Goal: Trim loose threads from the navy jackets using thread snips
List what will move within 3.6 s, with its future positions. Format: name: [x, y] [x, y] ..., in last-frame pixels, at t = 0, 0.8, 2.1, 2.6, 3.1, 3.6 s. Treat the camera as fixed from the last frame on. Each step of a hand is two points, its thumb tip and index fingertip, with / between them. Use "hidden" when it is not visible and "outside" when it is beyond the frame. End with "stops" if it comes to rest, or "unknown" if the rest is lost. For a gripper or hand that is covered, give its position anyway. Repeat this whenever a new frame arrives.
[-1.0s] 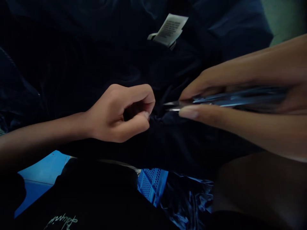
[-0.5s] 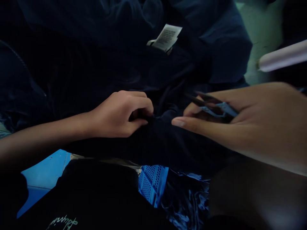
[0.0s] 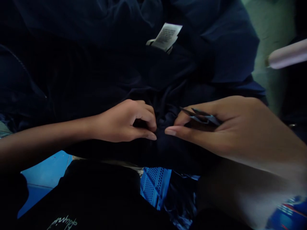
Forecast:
metal thread snips: [201, 117] hidden [218, 106] [200, 110] [205, 112] [227, 126]
navy jacket with white care label: [146, 83] [152, 82] [140, 87] [146, 75] stops
left hand: [156, 137]/[153, 136] [161, 130]/[165, 127] [153, 127]/[142, 119] [151, 120]/[154, 116] [157, 121]/[158, 120] [160, 130]/[162, 126]

